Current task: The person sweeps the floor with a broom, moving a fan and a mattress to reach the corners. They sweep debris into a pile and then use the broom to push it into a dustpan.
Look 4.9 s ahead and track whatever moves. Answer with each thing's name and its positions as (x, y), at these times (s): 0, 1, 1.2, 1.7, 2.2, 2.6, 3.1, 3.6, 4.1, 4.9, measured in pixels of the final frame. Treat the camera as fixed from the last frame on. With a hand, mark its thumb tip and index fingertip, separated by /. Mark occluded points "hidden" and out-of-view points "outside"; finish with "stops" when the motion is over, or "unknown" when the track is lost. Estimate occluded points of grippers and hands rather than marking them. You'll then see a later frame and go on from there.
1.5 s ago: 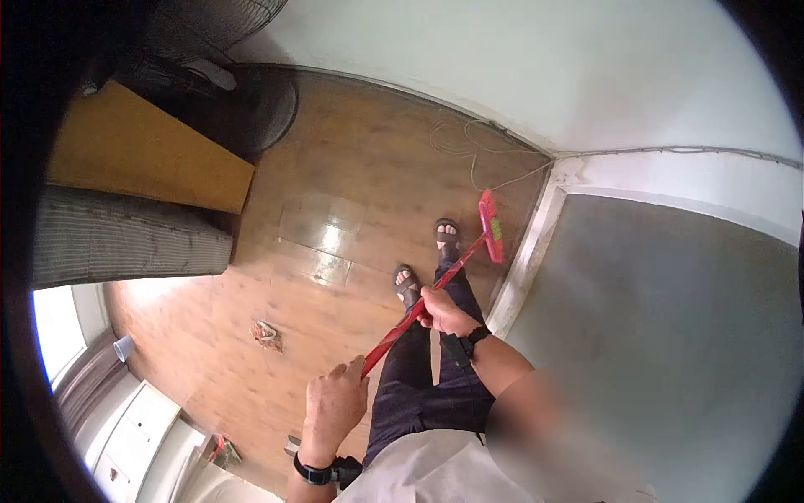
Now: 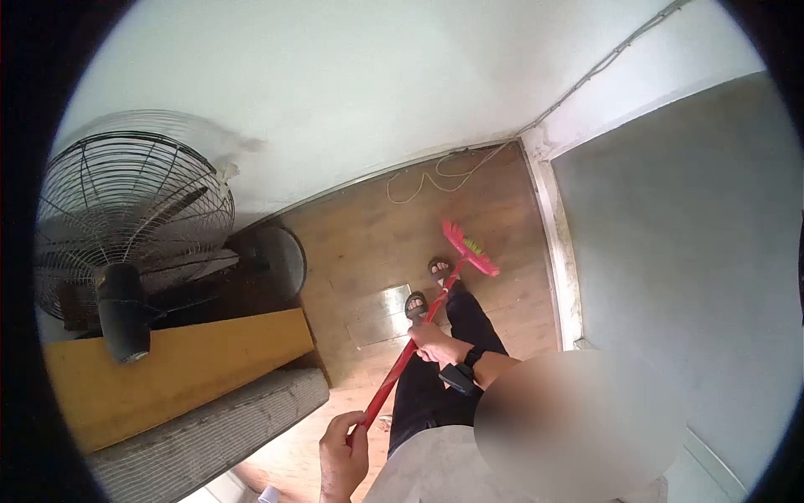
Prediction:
pink broom with red handle: (436, 306) (546, 320) (539, 344) (533, 297) (506, 287) (499, 348) (513, 348) (535, 373) (471, 483) (480, 430)
left hand: (361, 426)/(362, 415) (506, 331)/(499, 326) (474, 324)/(463, 320) (461, 305)/(445, 305) (409, 241)/(395, 237) (356, 218)/(348, 227) (418, 252)/(405, 254) (477, 296)/(461, 292) (512, 315)/(497, 309) (558, 323)/(547, 313)
right hand: (409, 330)/(413, 338) (541, 382)/(542, 384) (530, 425)/(528, 430) (534, 359)/(532, 364) (506, 353)/(501, 363) (475, 434)/(468, 445) (489, 409)/(479, 419) (513, 413)/(506, 418) (461, 495)/(446, 498) (446, 454)/(434, 455)

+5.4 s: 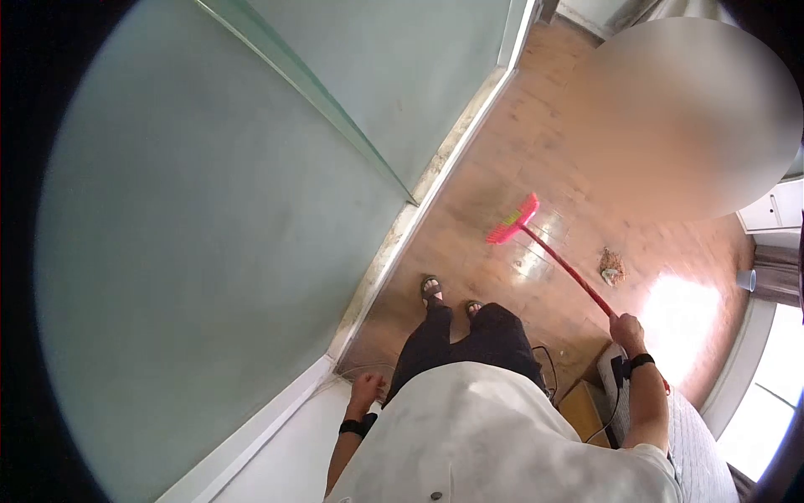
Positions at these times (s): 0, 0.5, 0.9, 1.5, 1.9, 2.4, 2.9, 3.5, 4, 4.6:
pink broom with red handle: (572, 273) (522, 238) (581, 171) (625, 191) (578, 168) (658, 274) (619, 302) (514, 322) (587, 309) (662, 289)
left hand: (380, 376)/(383, 383) (376, 329)/(377, 336) (433, 261)/(432, 272) (451, 240)/(448, 251) (463, 203)/(457, 213) (499, 160)/(493, 168) (563, 116)/(556, 118) (657, 172)/(652, 173) (639, 267)/(634, 275) (697, 240)/(695, 228)
right hand: (613, 313)/(621, 326) (557, 253)/(565, 260) (610, 196)/(615, 205) (662, 240)/(664, 250) (594, 208)/(592, 215) (673, 308)/(672, 323) (589, 364)/(584, 376) (498, 298)/(496, 298) (579, 274)/(581, 271) (660, 243)/(659, 241)

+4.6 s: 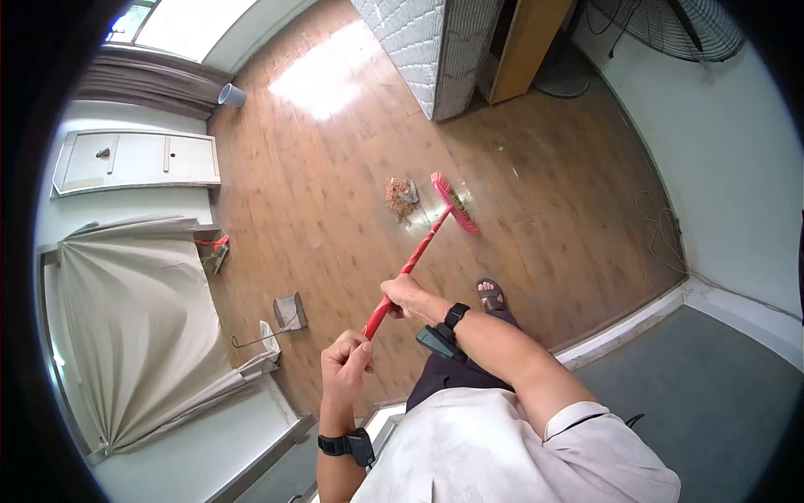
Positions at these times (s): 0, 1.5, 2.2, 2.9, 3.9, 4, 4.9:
pink broom with red handle: (417, 255) (380, 203) (509, 137) (517, 143) (459, 169) (478, 188) (401, 134)
left hand: (366, 344)/(368, 362) (289, 296)/(276, 300) (459, 188)/(460, 188) (428, 223)/(433, 219) (348, 264)/(354, 256) (378, 248)/(384, 241) (311, 164)/(318, 164)
right hand: (386, 290)/(387, 295) (358, 227)/(358, 233) (483, 172)/(485, 176) (471, 195)/(475, 201) (404, 223)/(406, 230) (438, 224)/(439, 229) (375, 162)/(376, 164)

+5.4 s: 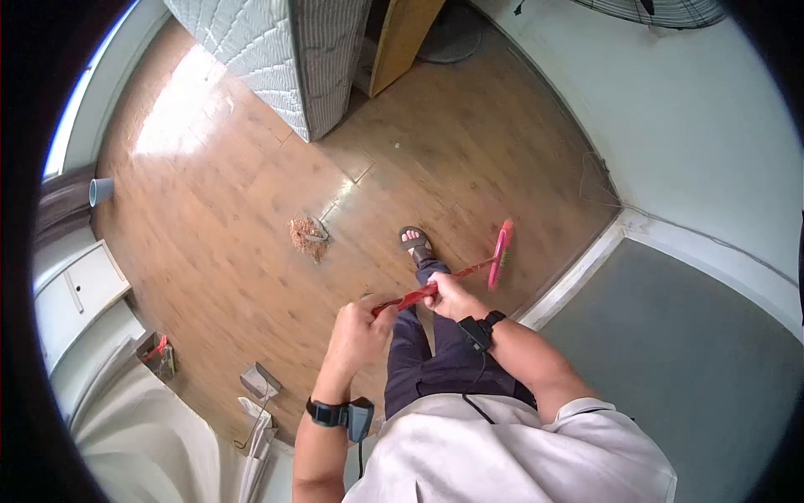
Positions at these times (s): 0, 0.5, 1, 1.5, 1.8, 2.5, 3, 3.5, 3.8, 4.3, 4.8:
pink broom with red handle: (455, 277) (389, 176) (414, 176) (359, 176) (351, 218) (255, 317) (280, 373) (275, 271) (295, 294) (332, 402) (317, 386)
left hand: (385, 310)/(386, 299) (272, 252)/(279, 241) (331, 224)/(327, 245) (272, 316)/(275, 339) (285, 316)/(295, 335) (268, 432)/(285, 435) (321, 465)/(333, 465) (333, 453)/(332, 448) (333, 428)/(336, 423) (365, 431)/(371, 427) (390, 439)/(394, 434)
right hand: (426, 276)/(427, 280) (330, 199)/(333, 206) (372, 194)/(372, 201) (319, 216)/(323, 227) (341, 249)/(344, 254) (283, 329)/(289, 334) (317, 382)/(323, 385) (319, 278)/(325, 279) (353, 299)/(358, 284) (332, 373)/(330, 363) (313, 369)/(313, 358)

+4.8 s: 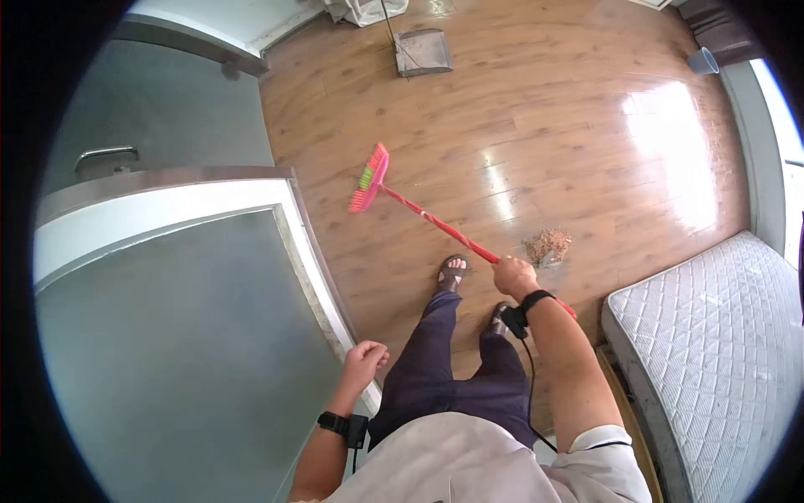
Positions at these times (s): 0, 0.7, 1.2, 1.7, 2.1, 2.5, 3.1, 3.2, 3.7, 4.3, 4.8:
pink broom with red handle: (457, 235) (590, 301) (589, 288) (581, 336) (590, 314) (610, 217) (587, 208) (574, 231) (551, 226) (542, 298) (553, 329)
long-handled metal dustpan: (422, 53) (422, 53) (422, 53) (422, 53) (422, 53) (422, 53) (422, 53) (422, 53) (424, 52) (469, 81) (519, 193)
left hand: (382, 347)/(386, 350) (470, 368)/(469, 369) (446, 377)/(443, 376) (391, 324)/(394, 327) (373, 240)/(373, 246) (346, 129)/(340, 131) outside outside (399, 3)/(398, 4) (495, 42)/(479, 39) (560, 211)/(548, 197)
right hand: (497, 271)/(503, 272) (607, 379)/(607, 386) (598, 346)/(597, 356) (580, 404)/(574, 421) (575, 375)/(570, 392) (599, 276)/(593, 296) (523, 324)/(514, 346) (502, 338)/(490, 359) (422, 276)/(389, 284) (457, 324)/(438, 328) (451, 357)/(438, 361)

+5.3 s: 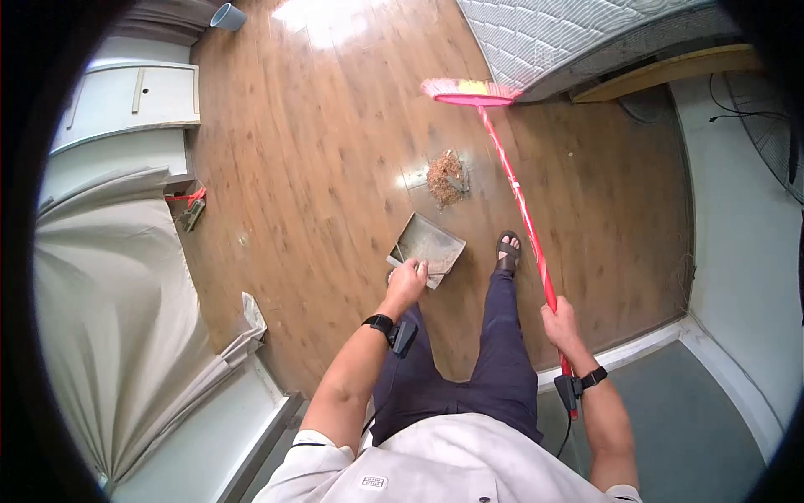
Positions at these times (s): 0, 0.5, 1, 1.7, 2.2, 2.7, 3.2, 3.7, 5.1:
pink broom with red handle: (525, 216) (523, 206) (492, 211) (512, 229) (514, 254) (514, 260) (533, 226) (508, 200) (418, 284)
long-handled metal dustpan: (427, 248) (450, 225) (448, 204) (448, 208) (449, 207) (449, 209) (452, 214) (437, 208) (320, 297)
left hand: (424, 262)/(416, 269) (444, 235)/(442, 245) (452, 218)/(452, 230) (454, 220)/(455, 230) (454, 220)/(454, 230) (455, 223)/(454, 233) (450, 280)/(453, 293) (423, 284)/(422, 297) (270, 407)/(279, 421)
right hand: (546, 305)/(550, 308) (567, 304)/(575, 305) (546, 273)/(557, 272) (586, 305)/(598, 311) (578, 325)/(591, 332) (568, 328)/(580, 332) (583, 336)/(591, 344) (559, 278)/(569, 283) (449, 278)/(454, 276)

